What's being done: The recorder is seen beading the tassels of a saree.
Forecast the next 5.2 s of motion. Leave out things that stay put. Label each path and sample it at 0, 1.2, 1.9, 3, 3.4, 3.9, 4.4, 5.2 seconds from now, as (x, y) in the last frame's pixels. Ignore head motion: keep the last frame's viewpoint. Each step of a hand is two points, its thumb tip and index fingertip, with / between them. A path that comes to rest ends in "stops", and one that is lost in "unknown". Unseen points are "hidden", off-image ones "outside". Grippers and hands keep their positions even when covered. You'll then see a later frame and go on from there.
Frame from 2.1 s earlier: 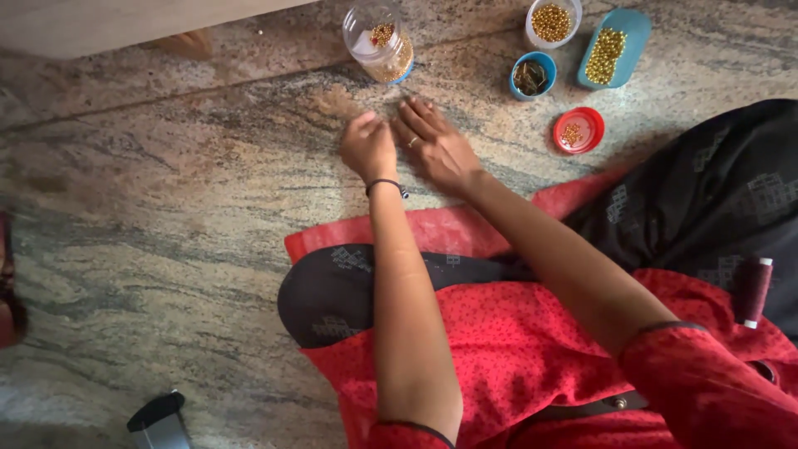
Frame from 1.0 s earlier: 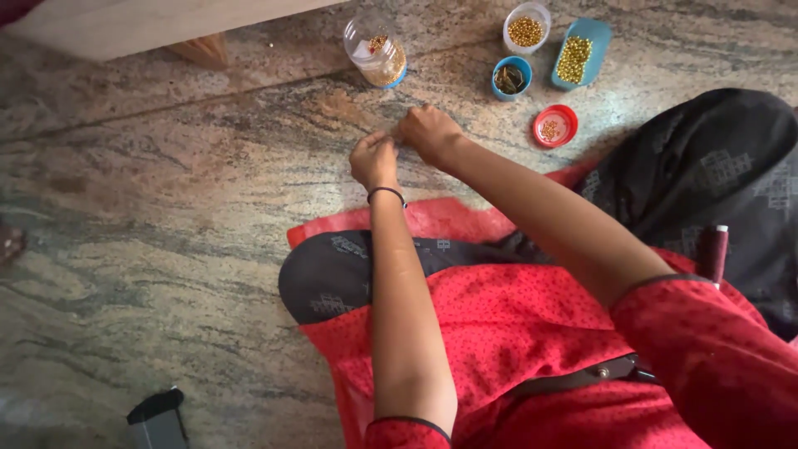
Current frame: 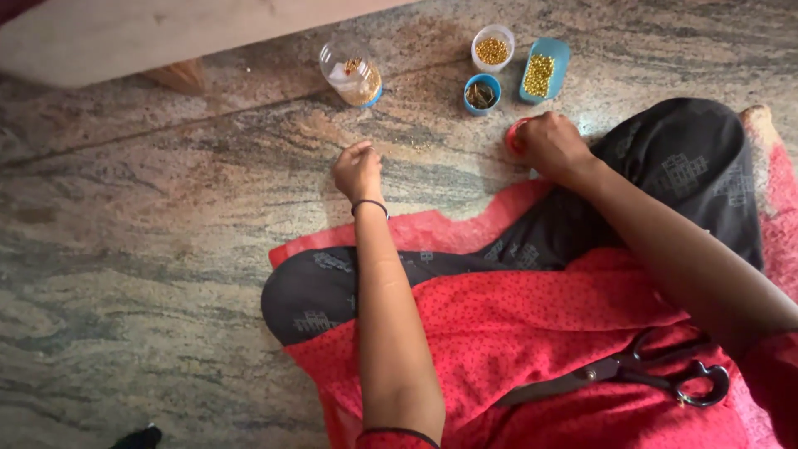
left hand: (371, 151)/(369, 143) (505, 202)/(502, 203) (500, 201)/(486, 198) (311, 151)/(305, 145) (291, 145)/(290, 140) (298, 135)/(299, 131) (298, 134)/(298, 131) (318, 151)/(318, 149)
right hand: (528, 146)/(529, 145) (530, 170)/(532, 167) (495, 190)/(487, 187) (452, 193)/(452, 192) (450, 183)/(451, 182) (443, 128)/(441, 130) (436, 132)/(436, 128) (547, 112)/(542, 108)

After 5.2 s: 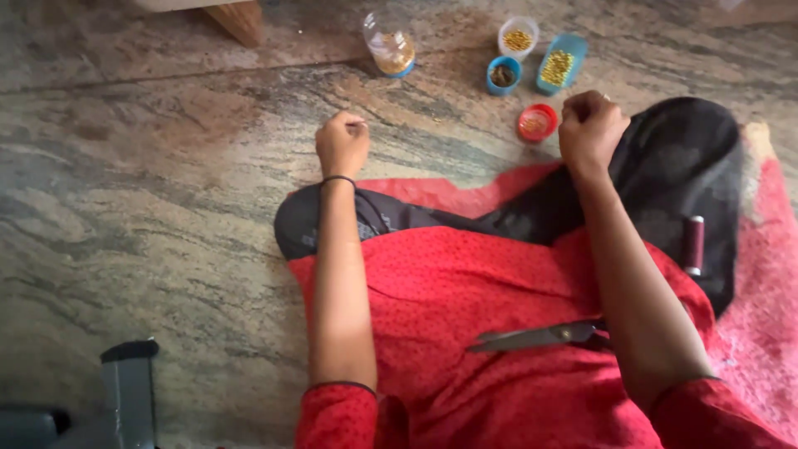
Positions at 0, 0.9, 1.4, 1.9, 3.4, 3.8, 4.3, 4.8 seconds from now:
maroon thread spool: (693, 244) (729, 250) outside hidden (761, 188) (635, 167) outside (627, 189)
left hand: (361, 123)/(361, 122) (779, 323)/(741, 243) (407, 275)/(413, 280) unknown
right hand: (574, 108)/(570, 104) (777, 258)/(784, 231) outside outside (793, 192)/(796, 196) (678, 191)/(665, 185) outside (685, 202)/(678, 202)

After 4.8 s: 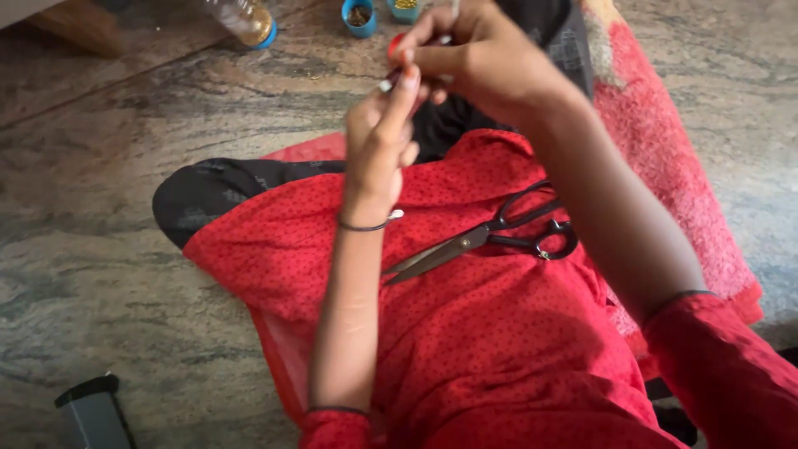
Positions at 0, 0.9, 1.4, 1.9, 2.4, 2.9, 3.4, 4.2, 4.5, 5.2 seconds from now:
maroon thread spool: (411, 70) (578, 33) (446, 72) (617, 59) (520, 124) (522, 111) (690, 205) hidden hidden hidden
left hand: (398, 73)/(426, 95) (156, 265)/(96, 248) (488, 111)/(487, 79) (134, 217)/(152, 215) (260, 166)/(248, 135) (437, 150)/(447, 162) (204, 52)/(229, 70) (298, 41)/(315, 52) (314, 70)/(319, 60) (291, 26)/(307, 11)
right hand: (408, 54)/(404, 56) (592, 18)/(586, 19) (461, 56)/(445, 60) (634, 58)/(630, 50) (536, 108)/(520, 105) (533, 111)/(522, 108) (686, 186)/(686, 199) outside (348, 15)/(308, 13) (360, 73)/outside

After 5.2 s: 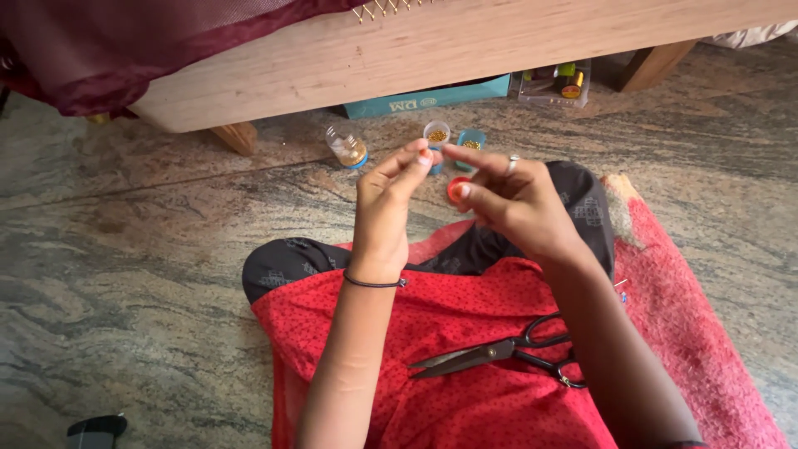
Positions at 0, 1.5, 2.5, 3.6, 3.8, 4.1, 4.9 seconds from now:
thin strand of thread: hidden (477, 159) (462, 181) hidden hidden hidden hidden
left hand: (426, 159)/(436, 154) (449, 111)/(430, 69) (440, 163)/(434, 161) (247, 109)/(239, 79) (255, 157)/(250, 137) (247, 193)/(247, 190) (520, 267)/(525, 280)
right hand: (460, 190)/(449, 150) (501, 194)/(488, 208) (501, 185)/(487, 199) (528, 277)/(521, 289) (531, 281)/(524, 290) (540, 275)/(532, 283) (537, 270)/(528, 278)

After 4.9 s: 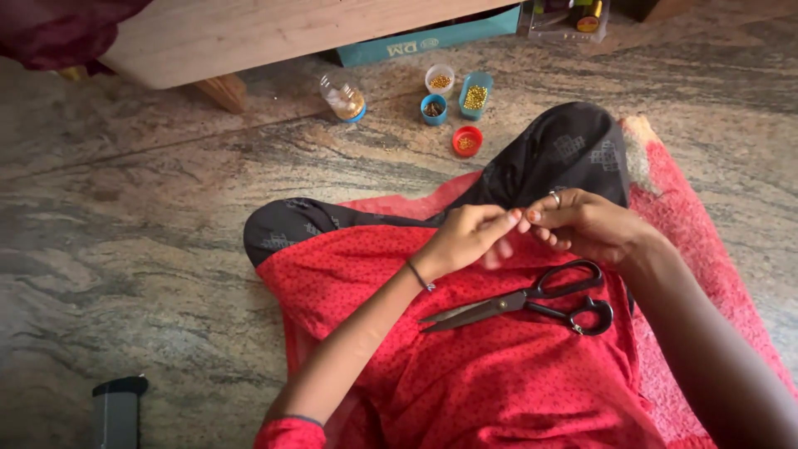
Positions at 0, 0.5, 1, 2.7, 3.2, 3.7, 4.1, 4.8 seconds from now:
left hand: (517, 217)/(523, 231) (377, 144)/(381, 149) unknown
right hand: (536, 220)/(526, 229) (575, 234)/(566, 248) (633, 275)/(622, 282) (653, 262)/(640, 272) (709, 288)/(694, 299) (700, 281)/(681, 284) (578, 183)/(566, 192) (607, 202)/(596, 214)

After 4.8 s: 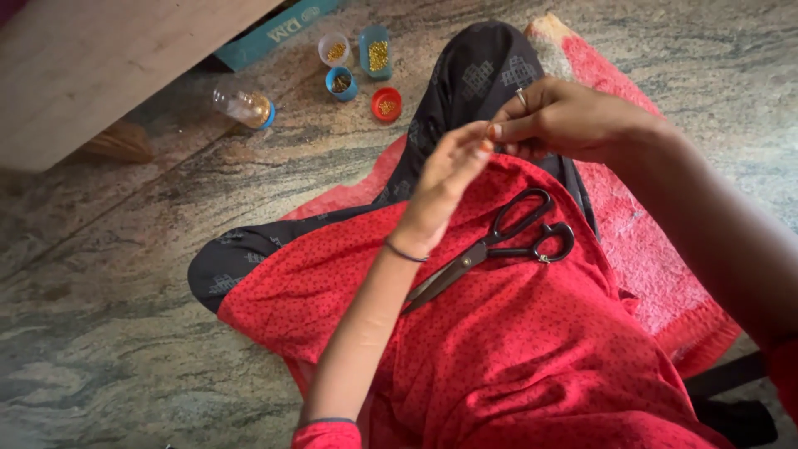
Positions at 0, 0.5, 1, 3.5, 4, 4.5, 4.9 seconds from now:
thin strand of thread: hidden (507, 134) (429, 127) hidden hidden hidden (441, 137)
left hand: (485, 152)/(486, 127) (470, 130)/(477, 134) (288, 130)/(290, 130) unknown
right hand: (495, 131)/(491, 146) (544, 133)/(535, 148) (563, 126)/(555, 146) (666, 119)/(655, 125) (526, 64)/(514, 76) (526, 81)/(516, 98) (565, 135)/(556, 143)

